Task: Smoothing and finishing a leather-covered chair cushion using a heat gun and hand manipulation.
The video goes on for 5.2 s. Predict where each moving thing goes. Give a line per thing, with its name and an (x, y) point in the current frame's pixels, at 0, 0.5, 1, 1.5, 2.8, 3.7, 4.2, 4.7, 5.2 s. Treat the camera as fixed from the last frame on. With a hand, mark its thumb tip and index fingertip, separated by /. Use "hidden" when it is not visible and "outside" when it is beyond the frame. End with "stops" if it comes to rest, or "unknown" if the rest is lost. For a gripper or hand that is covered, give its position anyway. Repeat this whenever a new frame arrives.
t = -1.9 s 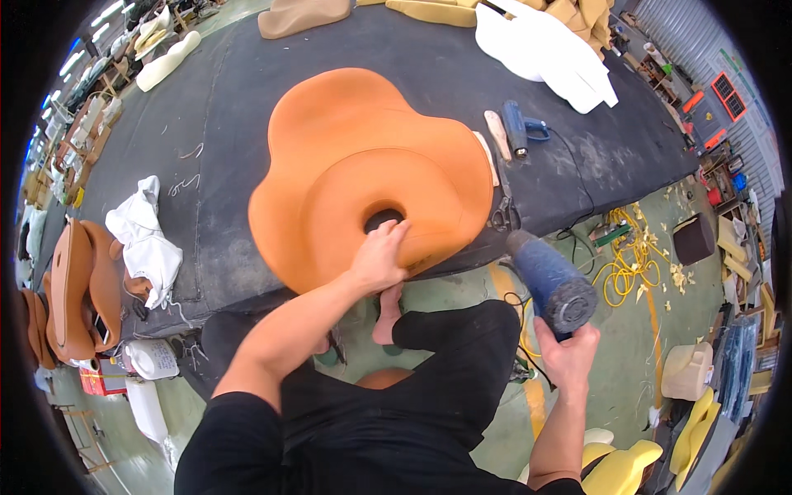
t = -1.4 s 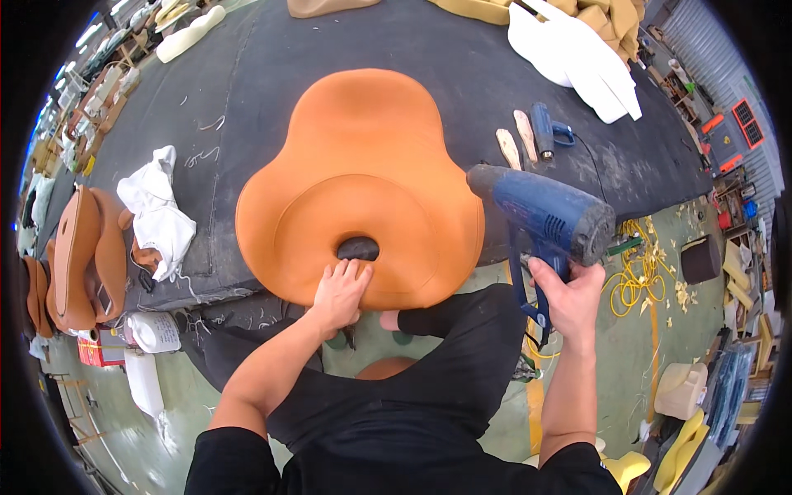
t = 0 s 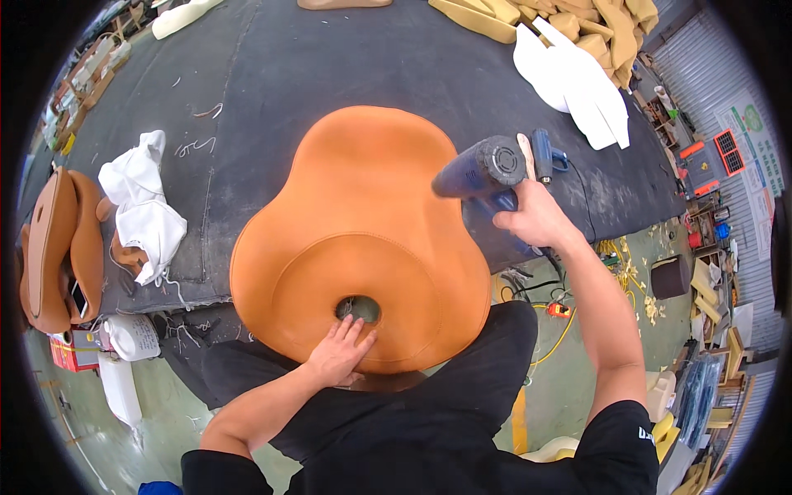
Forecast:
orange leather seat cushion: (363, 241) (374, 244) (382, 240) hidden (384, 240) (378, 242) (377, 242) (373, 241) (341, 230)
blue heat gun: (485, 176) (473, 174) (519, 192) (508, 190) (528, 193) (536, 212) (552, 207) (522, 204) (497, 193)
left hand: (357, 376)/(374, 333) (391, 375)/(390, 329) (408, 253)/(404, 204) unknown
right hand: (504, 213)/(504, 196) (493, 209)/(489, 189) (528, 232)/(525, 215) (518, 227)/(516, 209) (535, 227)/(536, 211) (540, 257)/(538, 222) (559, 248)/(555, 220) (541, 243)/(537, 224) (514, 238)/(510, 223)

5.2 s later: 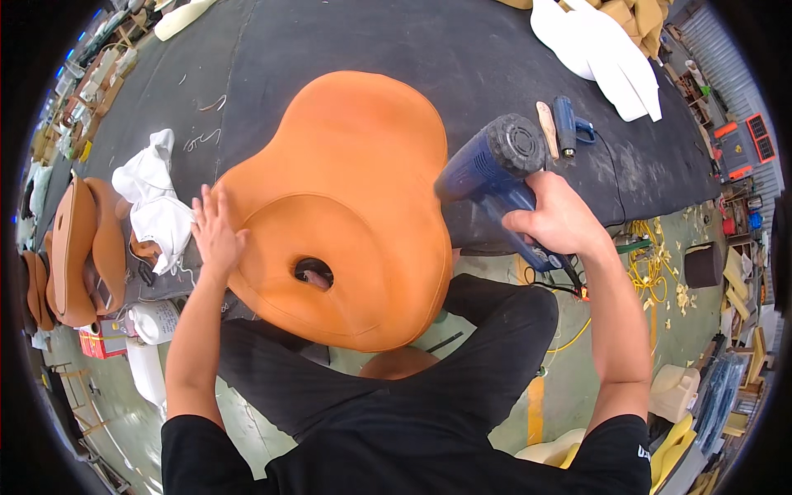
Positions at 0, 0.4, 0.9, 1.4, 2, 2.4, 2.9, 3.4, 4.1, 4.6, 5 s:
orange leather seat cushion: (344, 210) (338, 210) (339, 207) (351, 197) (355, 202) (361, 207) stops
blue heat gun: (495, 167) (425, 170) (586, 128) (559, 132) (566, 143) (556, 122) (547, 120) (557, 131) stops
left hand: (239, 233)/(219, 185) (324, 273)/(304, 233) (419, 193)/(397, 158) (445, 187)/(405, 144) (442, 197)/(396, 153) (446, 208)/(397, 163) (444, 206)/(405, 162) (437, 202)/(400, 164) (445, 187)/(417, 140) (458, 198)/(433, 154) (442, 184)/(410, 140)
right hand: (515, 220)/(513, 203) (455, 218)/(460, 196) (571, 161)/(580, 161) (539, 150)/(544, 153) (544, 159)/(549, 159) (535, 134)/(537, 138) (523, 127)/(525, 131) (533, 134)/(533, 139) stops

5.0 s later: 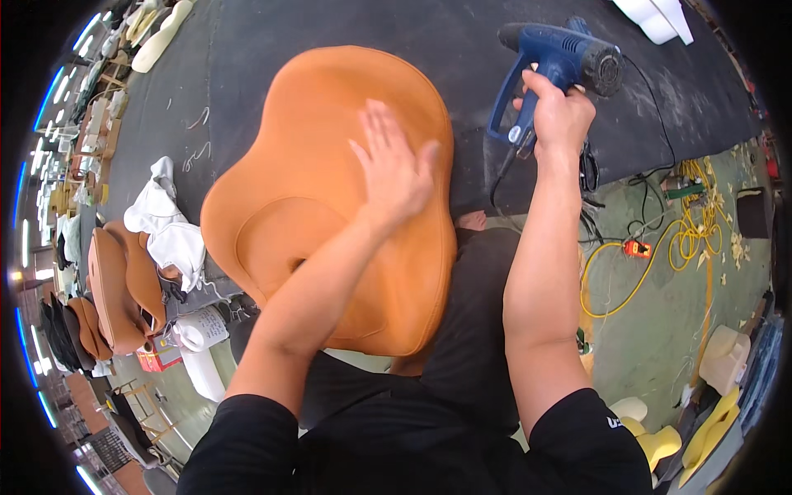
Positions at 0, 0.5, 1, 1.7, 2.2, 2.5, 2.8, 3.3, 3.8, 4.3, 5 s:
orange leather seat cushion: (338, 198) (339, 196) (342, 198) (325, 210) (323, 220) (321, 222) (317, 225) (312, 230) (314, 217) (329, 213) (324, 212)
blue heat gun: (559, 58) (557, 58) (556, 56) (406, 187) (339, 193) (329, 185) (326, 193) (472, 71) (544, 85) (542, 52) (631, 30)
left hand: (434, 148)/(380, 106) (434, 192)/(403, 148) (356, 218)/(336, 178) (412, 286)/(371, 252) (412, 291)/(373, 257) unknown
right hand: (528, 71)/(531, 74) (525, 71)/(529, 73) (524, 69)/(531, 74) (465, 254)/(450, 213) (386, 242)/(394, 196) (375, 233)/(395, 189) (371, 235)/(388, 196) (530, 158)/(532, 103) (589, 179)/(602, 130) (578, 154)/(591, 123) (634, 109)/(635, 103)

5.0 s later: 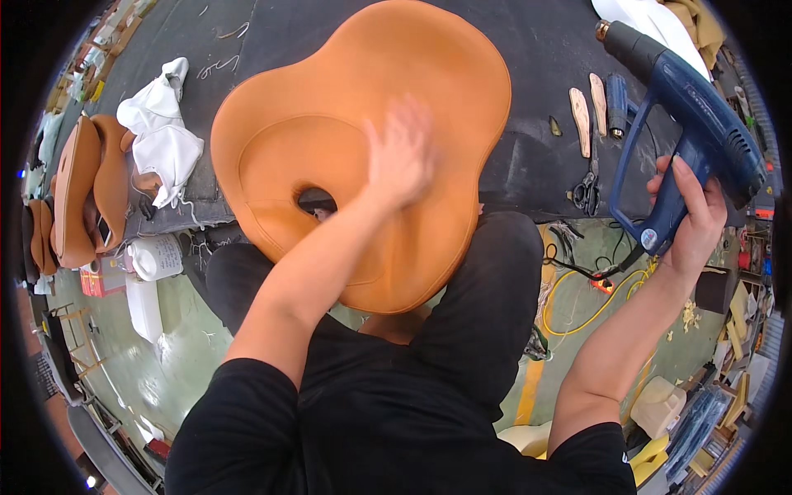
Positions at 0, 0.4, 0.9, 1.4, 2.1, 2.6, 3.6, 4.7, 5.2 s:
orange leather seat cushion: (361, 155) (370, 152) (371, 150) (366, 148) (375, 146) (376, 148) (437, 144) (445, 141) (438, 145)
blue heat gun: (691, 118) (674, 118) (673, 126) (681, 135) (678, 158) (596, 200) (605, 124) (654, 179) (646, 177)
left hand: (431, 151)/(424, 111) (461, 155)/(461, 109) (489, 152)/(481, 104) (463, 151)/(458, 107) (454, 180)/(451, 136) (349, 149)/(333, 111) (401, 238)/(390, 173) (525, 141)/(540, 99) (526, 140)/(541, 106)
right hand: (676, 162)/(673, 160) (665, 166)/(664, 163) (659, 171)/(656, 168) (665, 173)/(665, 171) (657, 195)/(656, 189) (590, 258)/(602, 211) (595, 172)/(602, 169) (637, 212)/(640, 211) (627, 219)/(632, 203)

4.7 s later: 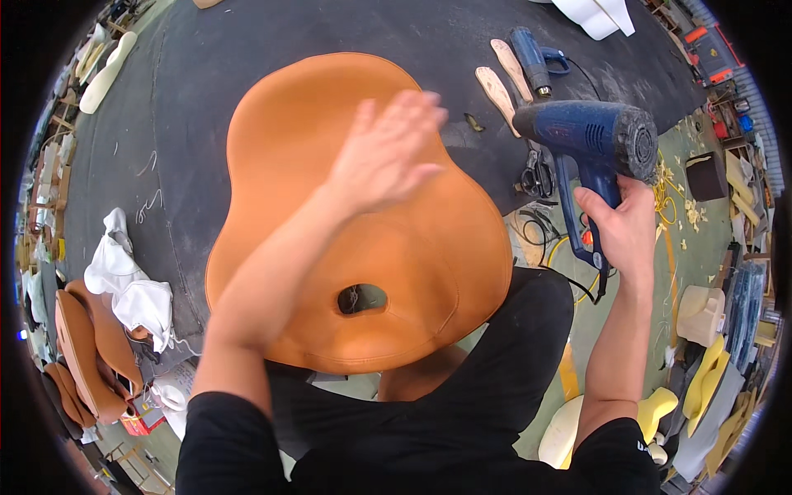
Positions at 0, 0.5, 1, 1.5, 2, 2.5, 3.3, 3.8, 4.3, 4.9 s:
orange leather seat cushion: (353, 213) (349, 217) (346, 216) (340, 218) (338, 220) (340, 219) (341, 218) (339, 215) (332, 221) (287, 222)
blue heat gun: (589, 142) (577, 151) (534, 155) (441, 120) (454, 107) (593, 136) (586, 165) (451, 111) (405, 124) (577, 151)
left hand: (432, 168)/(428, 112) (433, 165)/(434, 117) (248, 225)/(225, 203) (232, 286)/(202, 274) (238, 285)/(202, 271) (455, 180)/(453, 124) (300, 191)/(280, 158) (225, 300)/(220, 288) (240, 305)/(221, 291) (209, 264)/(163, 254)
right hand: (583, 193)/(586, 185) (572, 214)/(572, 188) (544, 228)/(539, 196) (466, 182)/(475, 149) (476, 167)/(487, 138) (590, 183)/(597, 174) (584, 227)/(585, 193) (470, 173)/(471, 142) (431, 178)/(439, 147) (570, 209)/(580, 186)

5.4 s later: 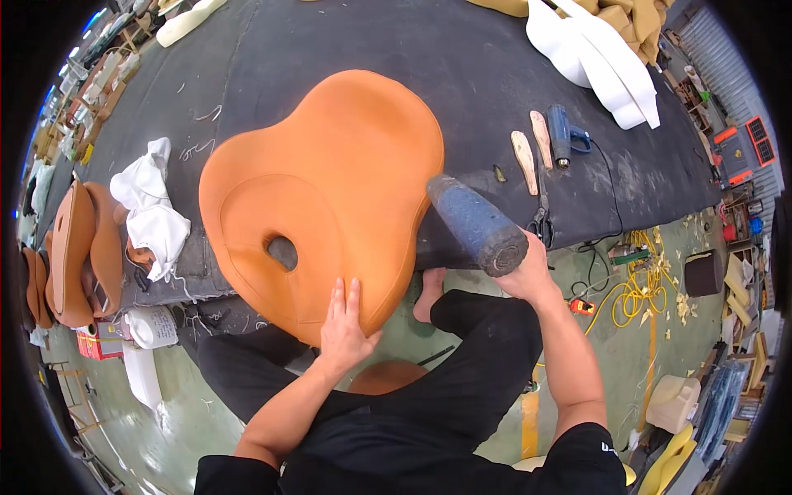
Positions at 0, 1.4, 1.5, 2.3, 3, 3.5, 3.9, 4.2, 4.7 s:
orange leather seat cushion: (324, 204) (302, 198) (304, 197) (287, 191) stops
blue heat gun: (478, 225) (474, 115) (468, 85) (383, 20) (381, 21) (376, 15) (372, 16) (369, 12) (411, 34)
left hand: (382, 334)/(352, 278) (329, 336)/(301, 290) (330, 337)/(301, 290) (261, 329)/(236, 287) (267, 327)/(240, 287) (266, 328)/(240, 287) (265, 328)/(240, 288) (265, 328)/(241, 288) (279, 325)/(243, 278)
right hand: (484, 258)/(492, 232) (501, 147)/(488, 125) (496, 126)/(482, 102) (418, 38)/(419, 35) (411, 39)/(417, 38) (401, 28)/(409, 33) (394, 25)/(401, 30) (391, 21)/(398, 26) (447, 60)/(453, 59)

